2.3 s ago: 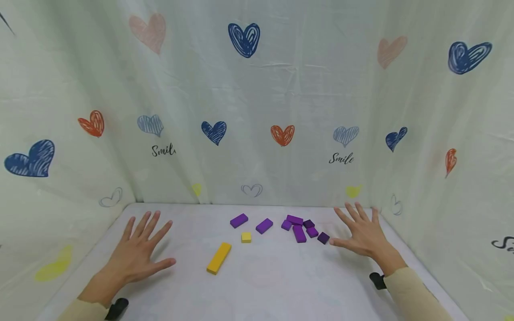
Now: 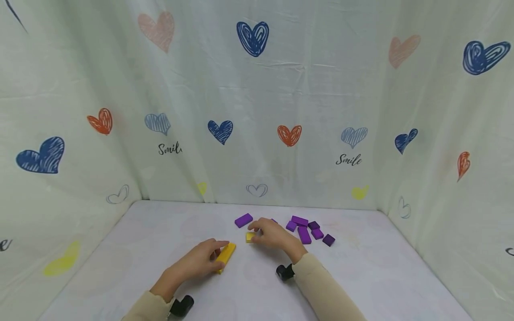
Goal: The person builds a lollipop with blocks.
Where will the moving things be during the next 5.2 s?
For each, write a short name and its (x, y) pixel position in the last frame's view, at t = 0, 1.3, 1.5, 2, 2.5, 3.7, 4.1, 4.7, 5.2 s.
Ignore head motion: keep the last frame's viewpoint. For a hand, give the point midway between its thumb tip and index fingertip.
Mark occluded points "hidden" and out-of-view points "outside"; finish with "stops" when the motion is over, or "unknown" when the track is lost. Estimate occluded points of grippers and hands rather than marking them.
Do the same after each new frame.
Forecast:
long yellow block: (226, 257) (243, 262) (245, 262) stops
left hand: (224, 258) (241, 270) (242, 273) (245, 273) (245, 272) (246, 268) stops

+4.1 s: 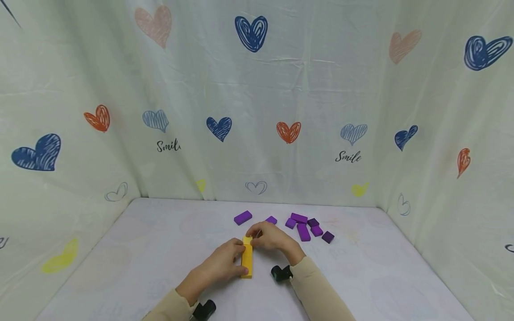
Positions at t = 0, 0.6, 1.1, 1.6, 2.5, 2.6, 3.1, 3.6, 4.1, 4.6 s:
purple rectangular block: (271, 220) (271, 220) (271, 220) (271, 220) (267, 224) (267, 225) (268, 224) (263, 227) (254, 230) (249, 232)
right hand: (245, 243) (245, 243) (245, 243) (245, 244) (261, 228) (263, 227) (266, 225) (262, 227) (254, 230) (249, 234)

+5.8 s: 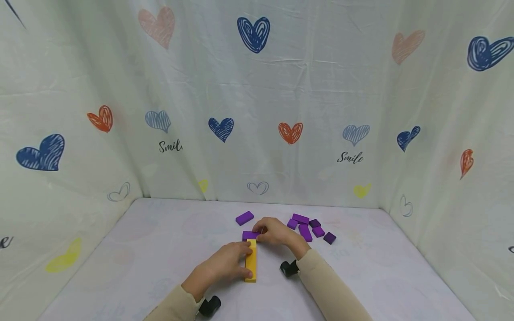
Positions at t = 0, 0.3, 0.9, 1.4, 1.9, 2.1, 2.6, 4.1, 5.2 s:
right hand: (252, 238) (253, 238) (253, 239) (254, 239) (253, 239) (253, 239) (260, 236) (284, 222) (287, 226)

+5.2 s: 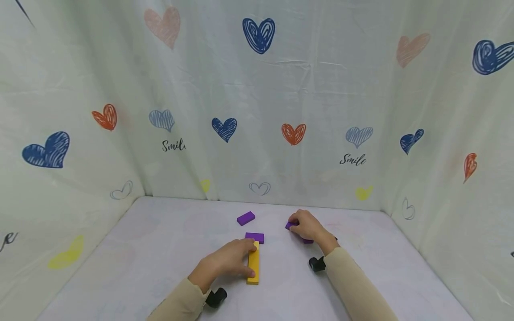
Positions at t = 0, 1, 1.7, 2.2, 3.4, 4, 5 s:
small purple square block: (291, 226) (266, 225) (252, 228) stops
right hand: (288, 227) (264, 226) (248, 229) (247, 230) (250, 229) (268, 233) (308, 233)

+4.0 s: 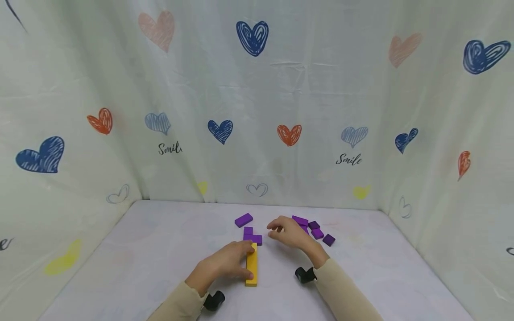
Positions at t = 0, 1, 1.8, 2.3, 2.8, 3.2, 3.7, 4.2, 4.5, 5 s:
small purple square block: (317, 234) (317, 234) (317, 232) (316, 232) (315, 237) (316, 241) (315, 248) (309, 250) (303, 249) (294, 248)
right hand: (266, 234) (306, 233) (315, 235) (315, 234) (314, 239) (315, 244) (315, 250) (307, 253) (301, 252) (291, 251)

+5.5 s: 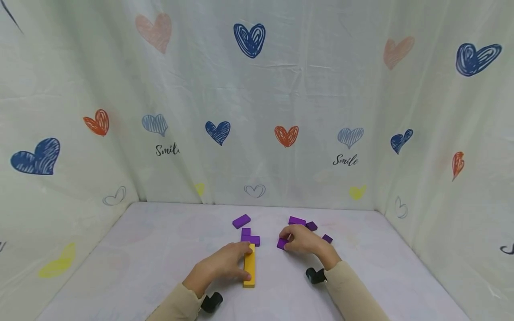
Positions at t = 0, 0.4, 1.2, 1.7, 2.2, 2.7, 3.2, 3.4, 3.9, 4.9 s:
small purple square block: (283, 243) (276, 240) (265, 232) (262, 231) (256, 231) stops
right hand: (280, 246) (275, 242) (263, 234) (260, 232) (255, 232) (253, 232) (253, 233) (253, 233) (254, 231) (289, 229)

